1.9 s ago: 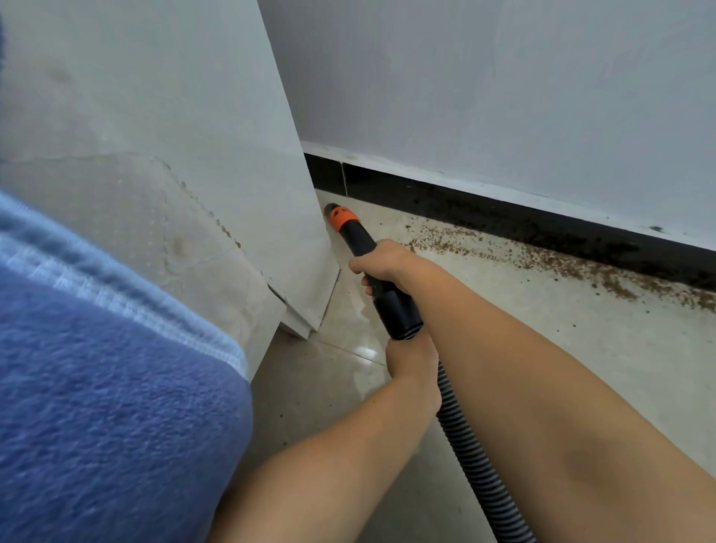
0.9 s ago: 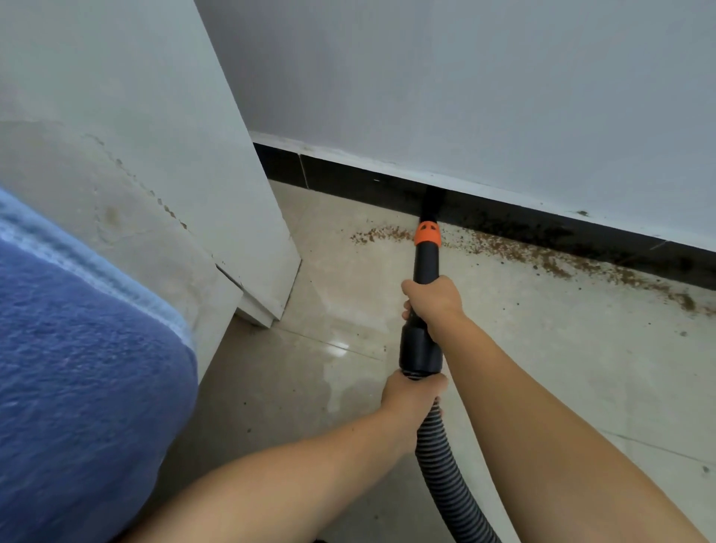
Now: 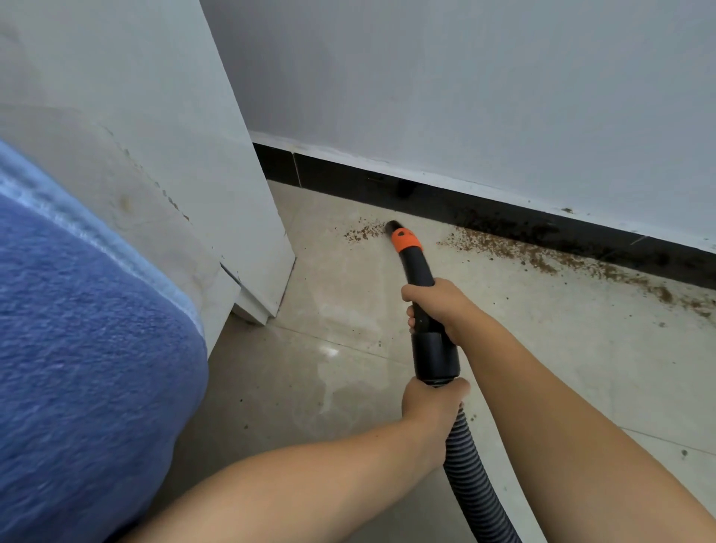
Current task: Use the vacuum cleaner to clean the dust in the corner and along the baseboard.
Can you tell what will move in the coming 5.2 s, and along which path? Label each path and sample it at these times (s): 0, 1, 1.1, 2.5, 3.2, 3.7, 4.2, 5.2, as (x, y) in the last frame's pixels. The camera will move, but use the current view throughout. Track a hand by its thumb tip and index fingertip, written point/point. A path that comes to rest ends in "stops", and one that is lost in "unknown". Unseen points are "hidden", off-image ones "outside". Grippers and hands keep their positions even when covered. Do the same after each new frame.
black vacuum hose with orange nozzle collar: (435, 356) (432, 352) (429, 360) (464, 397) (502, 470) (563, 418) (605, 413) (556, 392)
left hand: (463, 390)/(455, 386) (469, 381)/(465, 383) (468, 385)/(465, 384) (499, 443)/(490, 441) (547, 533)/(529, 525) unknown
right hand: (402, 298)/(407, 295) (387, 301)/(391, 296) (379, 311)/(381, 304) (440, 330)/(447, 328) (466, 387)/(471, 385) (535, 352)/(543, 352) (569, 348)/(573, 348) (528, 325)/(532, 328)

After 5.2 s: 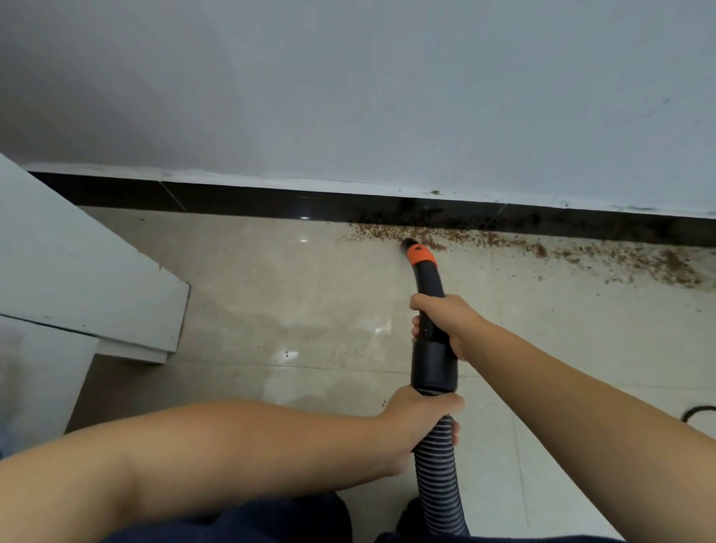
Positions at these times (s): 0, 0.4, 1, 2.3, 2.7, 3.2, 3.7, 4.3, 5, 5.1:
black vacuum hose with orange nozzle collar: (434, 366) (453, 362) (432, 360) (432, 345) (399, 341) (358, 332) (440, 336) (492, 363) (535, 368) (557, 378)
left hand: (461, 406)/(454, 408) (480, 399)/(472, 401) (459, 397)/(451, 398) (457, 380)/(448, 381) (426, 373)/(417, 376) (392, 359)/(384, 364) (465, 373)/(455, 374) (529, 406)/(518, 405) (575, 418)/(557, 418) (594, 428)/(577, 427)
right hand: (406, 309)/(412, 310) (427, 305)/(433, 306) (407, 304)/(412, 303) (414, 290)/(419, 292) (376, 287)/(382, 288) (328, 284)/(337, 282) (423, 283)/(431, 284) (454, 308)/(461, 309) (501, 315)/(506, 317) (524, 321)/(528, 323)

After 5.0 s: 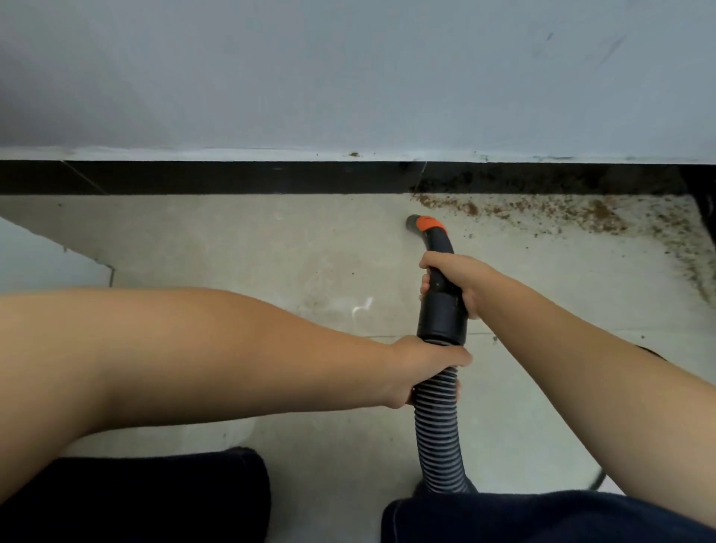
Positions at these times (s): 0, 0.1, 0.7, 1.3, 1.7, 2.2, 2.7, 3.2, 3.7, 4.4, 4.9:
black vacuum hose with orange nozzle collar: (442, 318) (464, 326) (476, 359) (491, 338) (508, 313) (483, 317) (463, 305) (483, 294) (450, 304) (457, 304) (552, 355)
left hand: (471, 360)/(457, 362) (489, 367)/(476, 369) (508, 404)/(493, 403) (521, 381)/(508, 379) (541, 350)/(527, 351) (510, 355)/(498, 355) (489, 337)/(476, 339) (505, 329)/(494, 329) (477, 335)/(466, 336) (485, 339)/(474, 339) (580, 400)/(564, 396)
right hand: (414, 270)/(421, 272) (437, 275)/(444, 277) (440, 302)/(447, 303) (464, 283)/(469, 284) (484, 261)/(488, 265) (463, 265)/(469, 267) (436, 254)/(442, 256) (469, 247)/(475, 249) (428, 253)/(431, 254) (435, 252)/(440, 253) (532, 298)/(537, 301)

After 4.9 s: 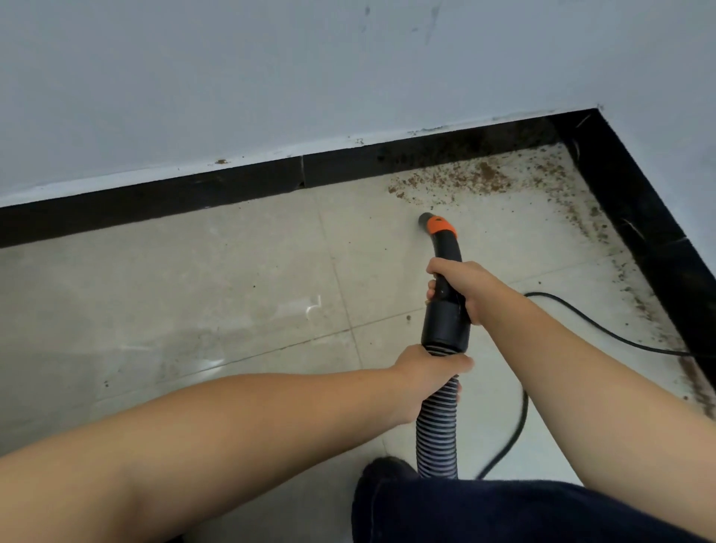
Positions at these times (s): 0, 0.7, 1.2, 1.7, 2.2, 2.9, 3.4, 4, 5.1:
black vacuum hose with orange nozzle collar: (446, 326) (466, 316) (472, 305) (475, 287) (446, 298) (464, 263) (436, 290) (452, 261) (437, 284)
left hand: (472, 365)/(461, 364) (492, 354)/(481, 353) (498, 340)/(488, 342) (496, 320)/(488, 321) (469, 330)/(463, 332) (487, 292)/(476, 293) (461, 319)/(453, 321) (473, 292)/(464, 292) (463, 308)/(450, 316)
right hand: (423, 274)/(429, 275) (442, 264)/(447, 266) (448, 255)/(453, 257) (454, 238)/(458, 241) (419, 247)/(425, 249) (447, 217)/(450, 220) (409, 239)/(415, 241) (440, 215)/(445, 219) (411, 236)/(415, 237)

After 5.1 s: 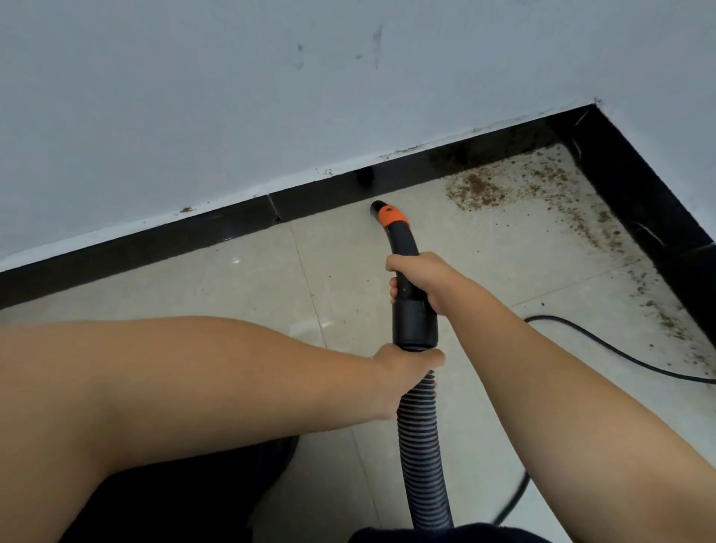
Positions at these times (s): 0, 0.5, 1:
black vacuum hose with orange nozzle collar: (415, 324) (493, 317) (446, 271)
left hand: (443, 351)/(429, 362) (511, 352)/(495, 360) (466, 299)/(451, 307)
right hand: (385, 271)/(391, 271) (479, 263)/(486, 266) (432, 222)/(440, 225)

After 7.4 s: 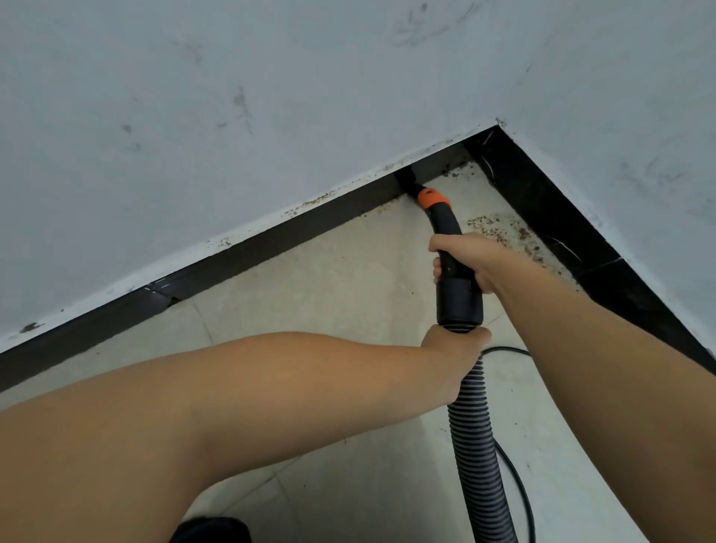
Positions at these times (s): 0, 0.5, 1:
black vacuum hose with orange nozzle collar: (460, 303) (442, 327) (451, 292)
right hand: (426, 253)/(433, 253) (389, 283)/(399, 281) (428, 243)/(435, 243)

